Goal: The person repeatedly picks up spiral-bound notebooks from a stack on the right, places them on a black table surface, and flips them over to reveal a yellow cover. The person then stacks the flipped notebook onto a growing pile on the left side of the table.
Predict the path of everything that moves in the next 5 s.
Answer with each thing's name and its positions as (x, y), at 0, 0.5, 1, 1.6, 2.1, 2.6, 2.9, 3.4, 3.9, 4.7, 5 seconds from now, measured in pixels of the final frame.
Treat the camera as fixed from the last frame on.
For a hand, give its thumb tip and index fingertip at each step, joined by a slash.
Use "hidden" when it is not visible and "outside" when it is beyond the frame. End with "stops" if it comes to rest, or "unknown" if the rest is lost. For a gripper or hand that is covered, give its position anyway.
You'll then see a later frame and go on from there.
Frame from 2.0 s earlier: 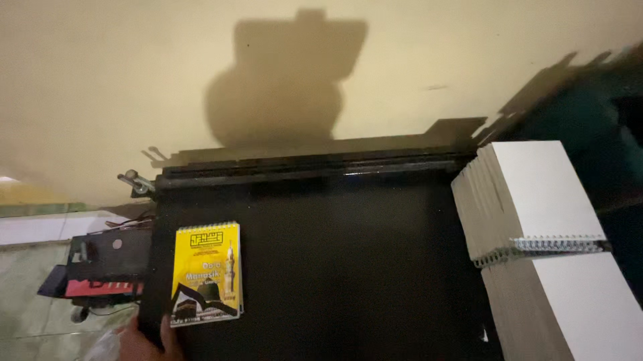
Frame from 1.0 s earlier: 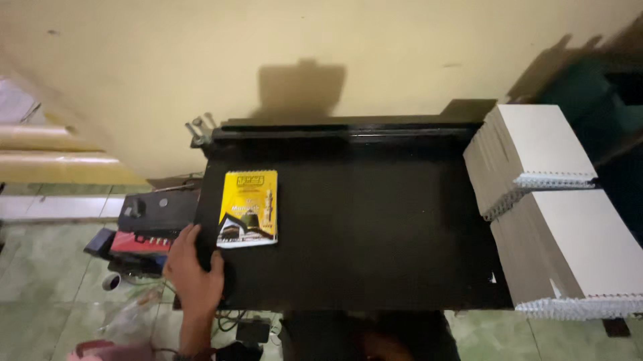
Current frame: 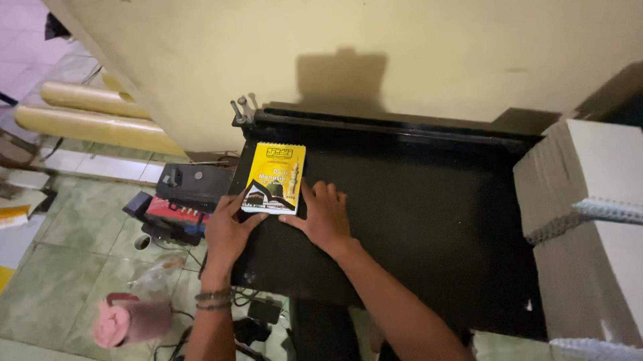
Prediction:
spiral notebook with yellow cover: (625, 276) (625, 276) (625, 276) outside outside (416, 244) (425, 254) (428, 247) (419, 227) (415, 187) (416, 167)
left hand: (267, 217)/(248, 193) (264, 214)/(244, 193) (261, 213)/(247, 193) (270, 284)/(273, 277) (444, 274)/(451, 250) (429, 251)/(428, 229) (415, 245)/(413, 229) (423, 251)/(423, 233) (401, 236)/(380, 208) (410, 223)/(391, 180) (416, 201)/(392, 163)
right hand: (280, 219)/(302, 183) (282, 217)/(301, 182) (439, 299)/(433, 283) outside outside (452, 252)/(444, 249) (452, 257)/(443, 237) (455, 247)/(448, 229) (442, 193)/(441, 182) (419, 227)/(442, 190) (418, 206)/(441, 174)

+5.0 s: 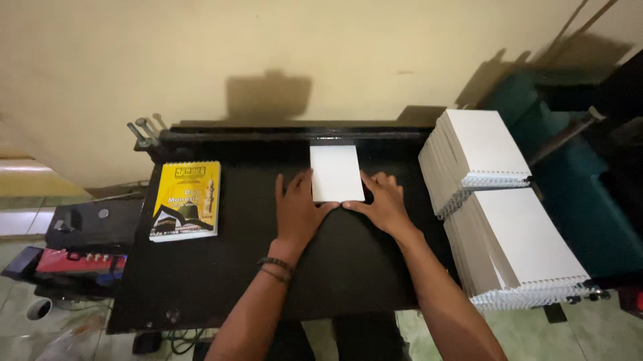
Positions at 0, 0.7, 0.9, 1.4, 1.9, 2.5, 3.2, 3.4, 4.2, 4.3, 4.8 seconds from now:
spiral notebook with yellow cover: (337, 172) (338, 174) (339, 175) (340, 174) (340, 173) (339, 175) (337, 196) (336, 219) (354, 239) (351, 236) (336, 244)
left hand: (339, 205)/(311, 171) (338, 204)/(312, 172) (339, 204)/(312, 172) (338, 205)/(313, 172) (338, 204)/(312, 171) (337, 204)/(312, 171) (319, 195)/(300, 183) (319, 201)/(302, 192) (358, 281)/(333, 239) (357, 285)/(350, 240) (324, 263)/(322, 245)
right hand: (342, 209)/(359, 176) (343, 206)/(360, 174) (344, 207)/(361, 176) (345, 206)/(361, 175) (344, 206)/(362, 176) (345, 207)/(362, 176) (356, 199)/(362, 190) (349, 199)/(354, 193) (366, 244)/(359, 232) (365, 238)/(355, 233) (361, 238)/(370, 200)

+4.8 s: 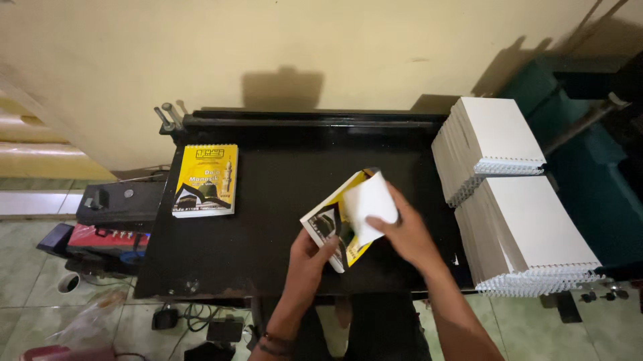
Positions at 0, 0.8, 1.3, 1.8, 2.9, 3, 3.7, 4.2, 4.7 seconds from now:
spiral notebook with yellow cover: (347, 221) (335, 218) (337, 219) (225, 182) (203, 175) stops
left hand: (335, 239)/(333, 223) (322, 223)/(284, 190) (297, 226)/(302, 215) (202, 213)/(182, 205) (184, 228)/(164, 191) (180, 228)/(165, 191) (207, 224)/(156, 194) (195, 223)/(164, 197) (206, 234)/(213, 232)
right hand: (371, 218)/(381, 182) (365, 229)/(362, 209) (365, 226)/(359, 210) (254, 155)/(255, 147) (221, 181)/(238, 171) (214, 186)/(234, 174) (213, 206)/(239, 188) (257, 243)/(254, 216) (553, 293)/(561, 272)

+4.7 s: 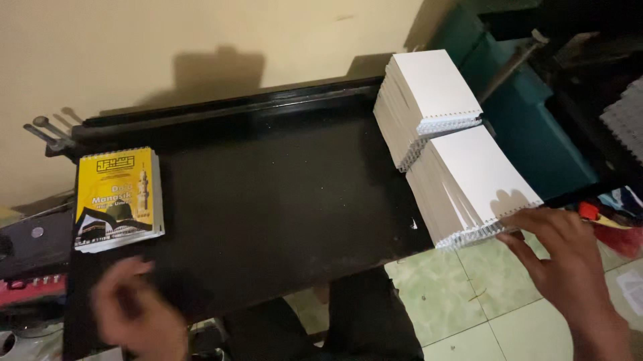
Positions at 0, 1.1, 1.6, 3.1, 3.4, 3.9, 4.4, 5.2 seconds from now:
spiral notebook with yellow cover: (482, 172) (305, 234) (312, 227) (309, 208) (300, 216) (289, 169) (284, 143) (284, 145)
left hand: (127, 273)/(136, 267) (298, 239)/(293, 219) (307, 230)/(309, 212) (281, 238)/(250, 212) (302, 267)/(259, 218) (292, 210)/(254, 169) (284, 177)/(247, 141) (284, 176)/(249, 143)
right hand: (502, 241)/(507, 221) (302, 245)/(276, 221) (332, 224)/(313, 202) (321, 172)/(322, 158) (319, 218)/(324, 191) (298, 212)/(310, 164) (291, 178)/(306, 141) (292, 175)/(307, 140)

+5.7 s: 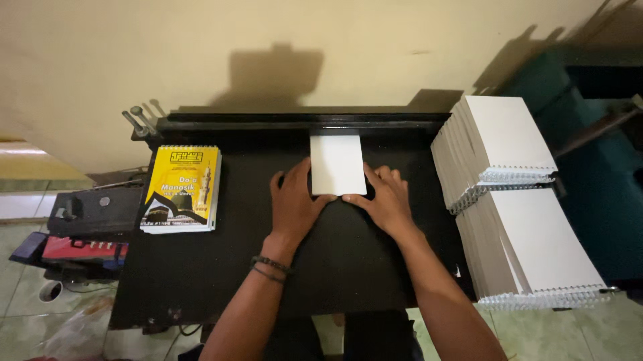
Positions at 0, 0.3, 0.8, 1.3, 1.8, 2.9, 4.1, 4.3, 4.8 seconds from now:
spiral notebook with yellow cover: (338, 163) (337, 167) (337, 166) (338, 164) (338, 163) (343, 239) (318, 218) (325, 227) (331, 231)
left hand: (336, 195)/(310, 159) (336, 196)/(309, 161) (336, 196)/(310, 159) (335, 195)/(310, 158) (335, 197)/(307, 157) (327, 248)/(308, 216) (301, 245)/(286, 211) (303, 247)/(287, 214) (306, 243)/(300, 224)
right hand: (344, 196)/(363, 165) (344, 197)/(363, 166) (345, 197)/(363, 164) (344, 198)/(364, 166) (345, 198)/(361, 165) (362, 248)/(356, 230) (382, 207)/(384, 192) (359, 226)/(364, 196) (361, 235)/(358, 220)

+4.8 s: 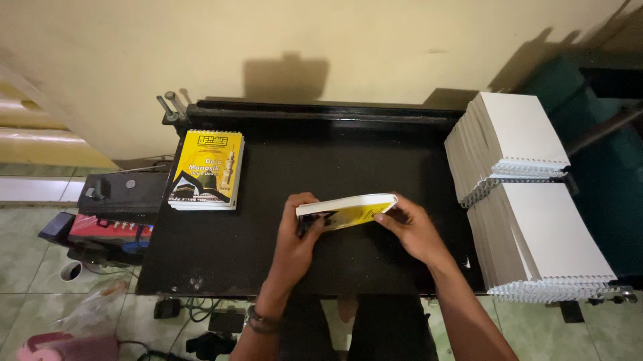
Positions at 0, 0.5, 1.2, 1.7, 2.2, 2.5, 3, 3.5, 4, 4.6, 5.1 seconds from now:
spiral notebook with yellow cover: (346, 213) (300, 195) (208, 168) (204, 166) (209, 163) (228, 165) (231, 166) (227, 165) (232, 163) stops
left hand: (322, 220)/(318, 202) (271, 213)/(253, 181) (180, 197)/(163, 182) (199, 209)/(166, 184) (177, 178)/(178, 170) (197, 180)/(197, 173) (219, 144)/(216, 145) (223, 147)/(214, 145) (207, 141)/(213, 141) (185, 164)/(202, 160) (259, 234)/(266, 223)
right hand: (374, 219)/(371, 205) (341, 186)/(343, 168) (246, 164)/(255, 150) (218, 172)/(237, 149) (216, 171)/(239, 157) (243, 174)/(261, 162) (245, 154)/(264, 146) (239, 158)/(260, 146) (248, 168)/(268, 159) (263, 203)/(282, 181) (565, 297)/(569, 282)

